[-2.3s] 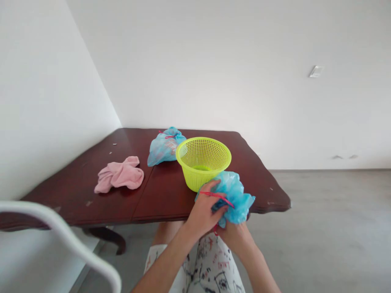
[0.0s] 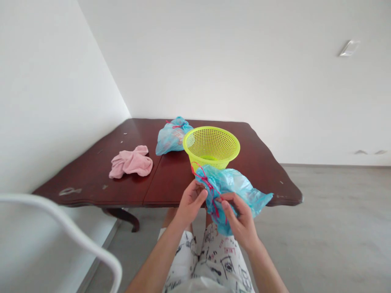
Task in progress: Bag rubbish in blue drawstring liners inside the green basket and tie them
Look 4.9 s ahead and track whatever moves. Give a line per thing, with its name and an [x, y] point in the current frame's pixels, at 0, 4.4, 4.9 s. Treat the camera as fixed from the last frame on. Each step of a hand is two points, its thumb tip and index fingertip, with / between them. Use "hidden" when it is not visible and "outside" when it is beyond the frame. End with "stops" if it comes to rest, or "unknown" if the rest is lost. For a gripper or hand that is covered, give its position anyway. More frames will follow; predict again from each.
blue drawstring liner: [231, 194] hidden [255, 167]

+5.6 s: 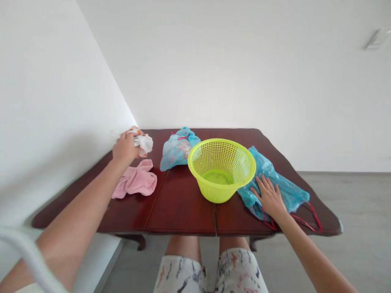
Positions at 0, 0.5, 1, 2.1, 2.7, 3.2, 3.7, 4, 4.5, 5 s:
blue drawstring liner: [178, 149] [178, 149] [178, 149] [226, 146] [192, 122] [89, 173] [168, 279] outside outside outside
crumpled white and orange plastic bag: [140, 142] [170, 156] [166, 153] stops
left hand: [142, 145]/[137, 137] [170, 158]/[173, 149] [171, 133]/[173, 131] [221, 145]/[217, 145] [177, 100]/[181, 95] [69, 121]/[82, 116] [131, 226]/[137, 216] [179, 285]/[181, 250] [196, 284]/[199, 261] [179, 255]/[180, 256]
right hand: [253, 189]/[257, 178] [253, 189]/[256, 179] [255, 188]/[255, 180] [257, 188]/[256, 180] [258, 187]/[257, 181] [276, 186]/[274, 181] unknown

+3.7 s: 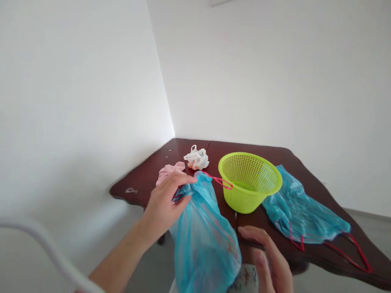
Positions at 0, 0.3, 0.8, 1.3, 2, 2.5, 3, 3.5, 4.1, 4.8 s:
blue drawstring liner: [203, 236] [219, 272] [224, 284] [226, 274] [221, 277] [229, 281] [233, 283] [234, 289] [223, 276] [232, 265]
left hand: [189, 190]/[196, 183] [214, 234]/[218, 210] [223, 241]/[224, 233] [212, 222]/[210, 226] [216, 224]/[215, 228] [230, 243]/[223, 240] [232, 242]/[229, 243] [239, 246]/[230, 243] [227, 226]/[218, 231] [205, 200]/[204, 201]

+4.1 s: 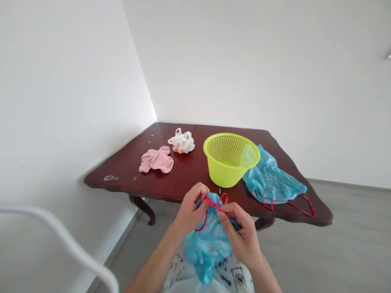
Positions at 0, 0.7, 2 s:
blue drawstring liner: [208, 238] [216, 226] [223, 236]
left hand: [212, 198]/[203, 203] [191, 179]/[190, 180] [215, 224]/[211, 216]
right hand: [219, 213]/[217, 216] [260, 200]/[257, 205] [274, 214]/[278, 220]

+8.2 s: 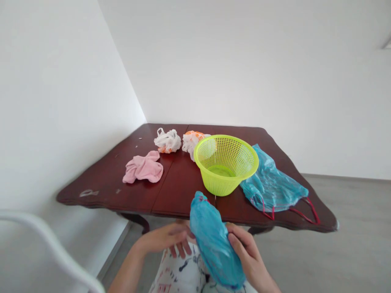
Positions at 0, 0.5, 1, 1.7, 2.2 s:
blue drawstring liner: [215, 241] [202, 218] [200, 231] [205, 261] [212, 267]
left hand: [190, 232]/[194, 240] [185, 204]/[186, 201] [172, 209]/[175, 212] [154, 212]/[170, 217] [165, 231]/[173, 226]
right hand: [230, 241]/[224, 233] [224, 234]/[228, 231] [238, 282]/[233, 261] [272, 245]/[251, 237] [277, 271]/[271, 243]

